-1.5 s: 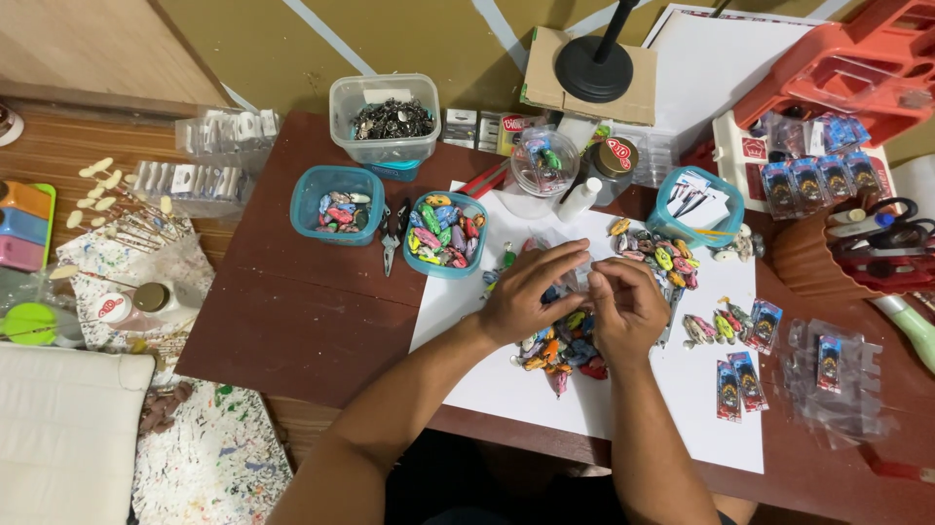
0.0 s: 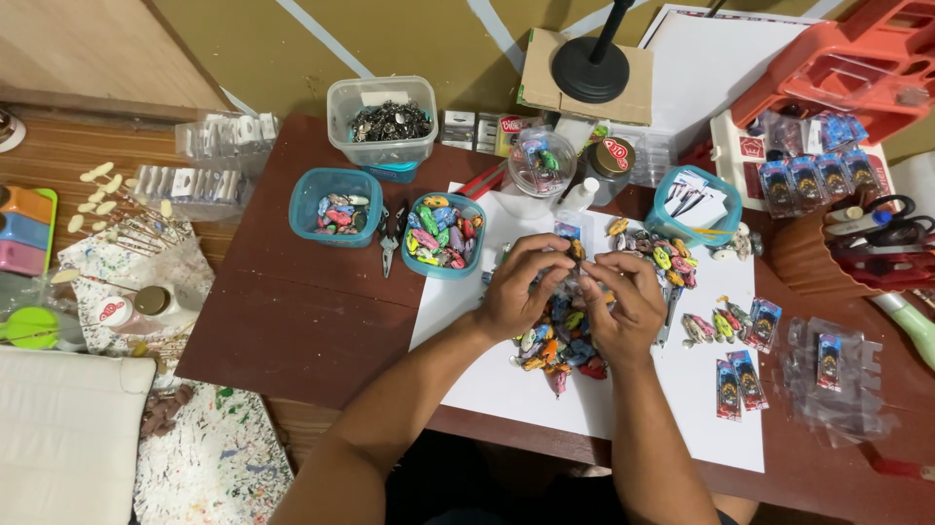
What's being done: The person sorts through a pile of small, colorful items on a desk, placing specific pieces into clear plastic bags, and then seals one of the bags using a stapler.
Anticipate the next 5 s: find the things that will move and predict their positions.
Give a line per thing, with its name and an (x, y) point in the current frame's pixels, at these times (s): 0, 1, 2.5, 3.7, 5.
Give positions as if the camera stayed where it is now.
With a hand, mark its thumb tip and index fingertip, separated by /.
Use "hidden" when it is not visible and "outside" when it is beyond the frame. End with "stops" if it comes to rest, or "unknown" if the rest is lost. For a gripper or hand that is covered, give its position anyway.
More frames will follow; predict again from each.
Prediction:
left hand: (561, 267)/(575, 259) (560, 269)/(574, 254) (565, 272)/(578, 259) (565, 259)/(539, 203) (560, 252)/(550, 204)
right hand: (583, 273)/(585, 262) (595, 272)/(610, 254) (582, 270)/(589, 275) (556, 274)/(615, 246) (553, 274)/(620, 237)

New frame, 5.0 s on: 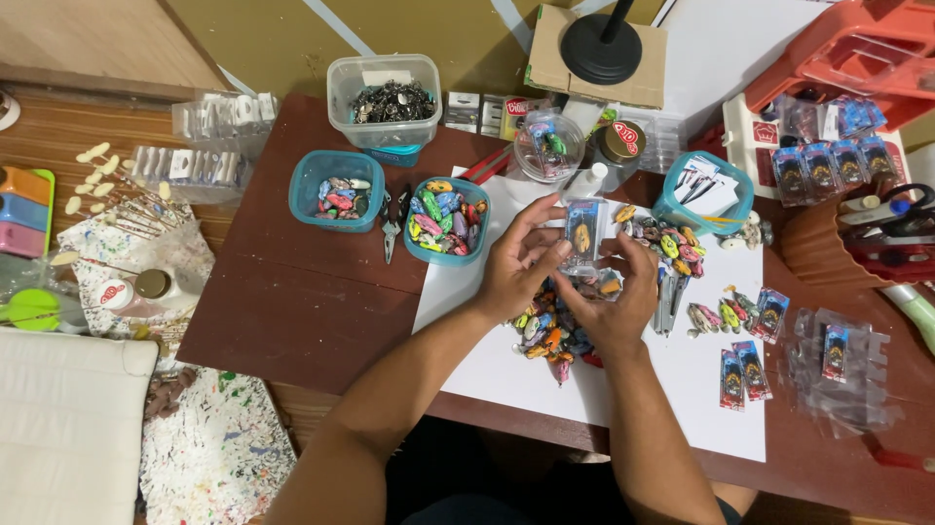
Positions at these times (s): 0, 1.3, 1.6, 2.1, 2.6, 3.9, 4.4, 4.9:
clear packet with orange lure and printed card: (581, 236) (569, 235) (582, 232) (504, 214) (455, 210) (448, 208) stops
left hand: (565, 245)/(556, 196) (538, 227)/(541, 199) (534, 229)/(529, 193) (361, 183)/(363, 168) (337, 176)/(343, 162) (565, 282)/(573, 261) (573, 276)/(580, 255) (597, 312)/(589, 245)
right hand: (557, 267)/(628, 230) (560, 268)/(606, 227) (583, 259)/(617, 231) (494, 247)/(516, 234) (442, 246)/(458, 232) (595, 316)/(588, 298) (626, 270)/(626, 265) (643, 268)/(646, 276)

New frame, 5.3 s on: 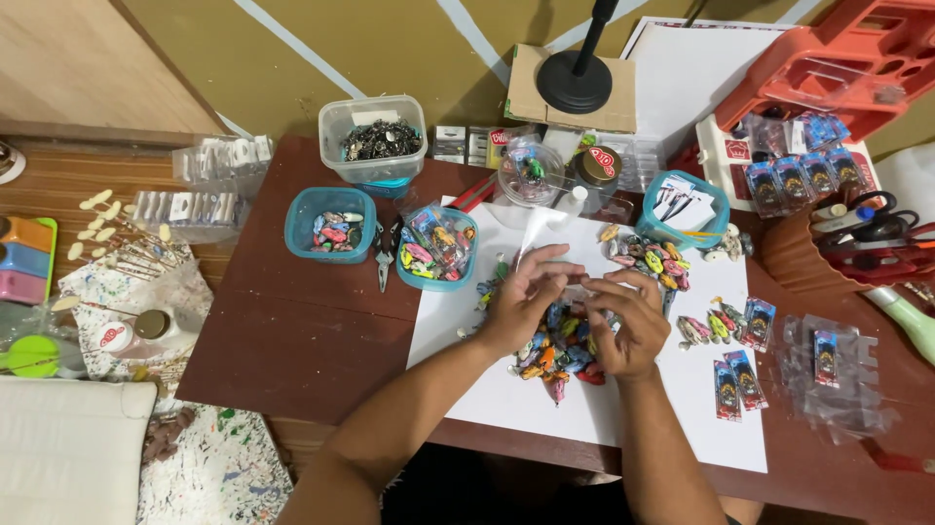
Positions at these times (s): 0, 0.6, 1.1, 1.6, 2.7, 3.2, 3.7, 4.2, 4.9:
small clear plastic bag: (562, 270) (573, 278) (600, 283) (609, 292) (593, 302) (597, 307) (602, 313) (597, 289) (593, 275)
blue and red printed card: (745, 379) (745, 379) (745, 379) (773, 364) (766, 366) (667, 308) (654, 306) (628, 278) (610, 262)
left hand: (564, 282)/(566, 248) (578, 265)/(591, 256) (591, 265)/(604, 248) (602, 275)/(611, 244) (607, 296)/(617, 261) (596, 299)/(611, 266) (604, 315)/(621, 284) (594, 293)/(608, 266) (586, 271)/(598, 251)
right hand: (588, 309)/(584, 304) (767, 301)/(764, 289) (754, 337)/(756, 324) (800, 383)/(807, 359) (770, 383)/(783, 374) (666, 318)/(665, 316) (651, 319)/(667, 312) (632, 287)/(659, 249) (626, 261)/(634, 255)

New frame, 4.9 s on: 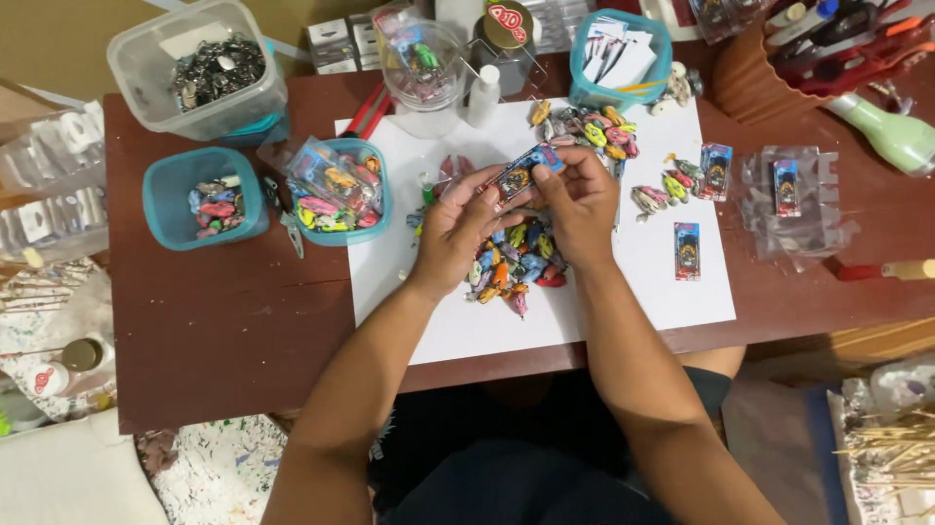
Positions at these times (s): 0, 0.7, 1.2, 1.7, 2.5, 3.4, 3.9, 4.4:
clear packet with orange lure and printed card: (332, 175) (332, 175) (332, 175) (332, 175) (340, 182) (466, 174) (454, 187) (450, 192)
small clear plastic bag: (505, 195) (511, 206) (529, 204) (523, 210) (501, 246) (492, 256) hidden hidden
blue and red printed card: (526, 172) (522, 184) (520, 189) (523, 192) (506, 238) (494, 252) hidden hidden
left hand: (494, 195)/(506, 165) (491, 203)/(515, 175) (489, 207)/(510, 176) (482, 210)/(489, 167) (335, 182)/(295, 145) (435, 183)/(424, 128) (437, 187)/(431, 144) (463, 214)/(432, 147)
right hand: (542, 167)/(550, 158) (561, 163)/(561, 166) (560, 165)/(558, 170) (560, 167)/(562, 169) (516, 219)/(533, 208) (494, 201)/(494, 179) (457, 217)/(464, 207) (463, 218)/(462, 212)

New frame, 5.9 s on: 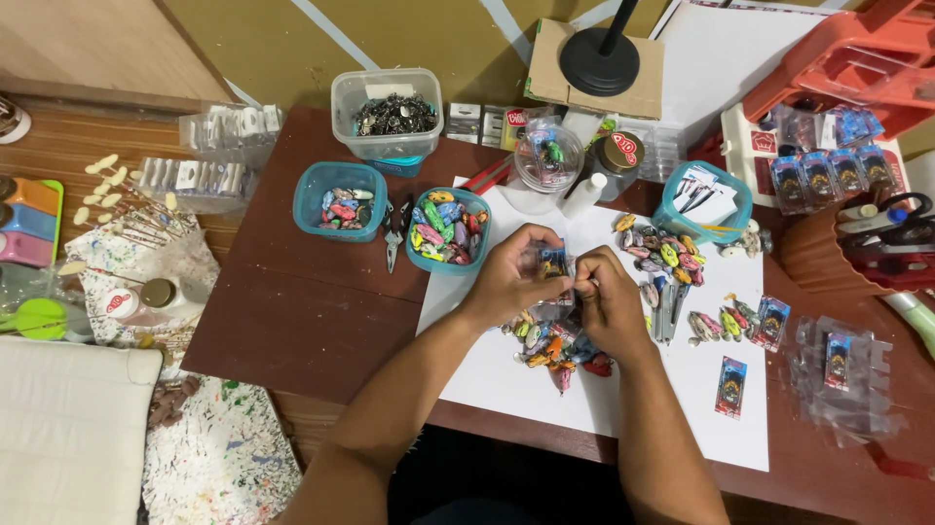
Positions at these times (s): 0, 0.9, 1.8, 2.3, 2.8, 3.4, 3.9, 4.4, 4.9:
clear packet with orange lure and printed card: (551, 267) (570, 274) (564, 261) (566, 260) (569, 264) (571, 266) (560, 260) (558, 262) (560, 274)
left hand: (568, 288)/(560, 246) (565, 282)/(574, 239) (550, 269)/(548, 260) (554, 260)/(547, 261) (554, 260)/(556, 265) (555, 261)/(558, 267) (547, 257)/(548, 259) (542, 257)/(540, 249) (551, 265)/(537, 238)
right hand: (572, 280)/(579, 282) (641, 235)/(654, 211) (557, 266)/(570, 251) (569, 253)/(570, 251) (569, 260)/(573, 266) (575, 266)/(581, 271) (584, 269)/(592, 271) (646, 287)/(657, 284) (633, 277)/(638, 275)

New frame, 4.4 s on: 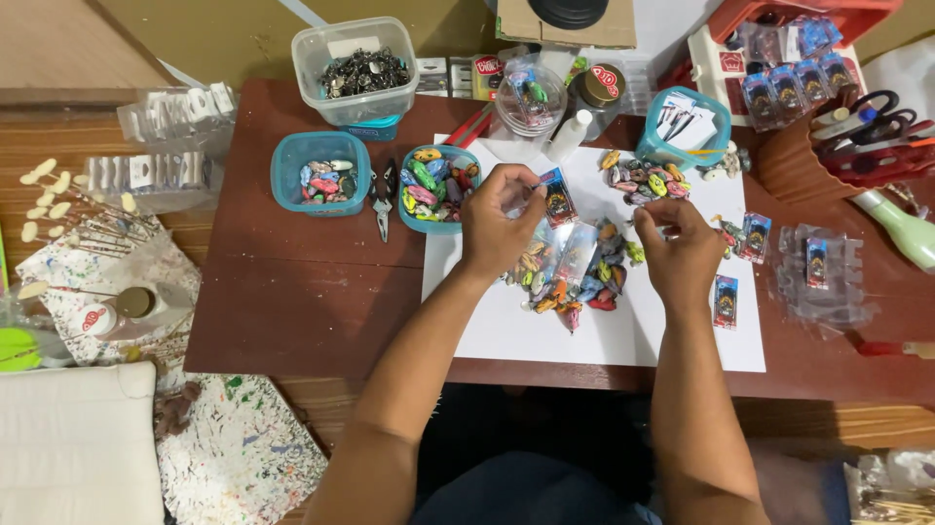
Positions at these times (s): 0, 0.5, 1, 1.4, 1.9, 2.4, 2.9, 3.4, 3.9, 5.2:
clear packet with orange lure and printed card: (557, 197) (559, 209) (557, 200) (553, 199) (562, 206) (566, 206) (562, 215) (559, 210) (561, 223) (565, 227)
left hand: (540, 194)/(537, 186) (549, 201)/(531, 175) (550, 205)/(535, 172) (547, 202)/(530, 167) (555, 210)/(550, 172) (562, 210)/(553, 176) (558, 219)/(548, 178) (561, 221)/(568, 198) (559, 215)/(563, 200) (551, 191)/(569, 192)
right hand: (640, 214)/(649, 210) (623, 208)/(628, 206) (562, 199)/(561, 196) (563, 191)/(562, 193) (573, 206)/(576, 210) (578, 207)/(579, 207) (575, 205)/(577, 208) (568, 213)/(576, 213) (574, 214)/(578, 220) (586, 210)/(587, 206)

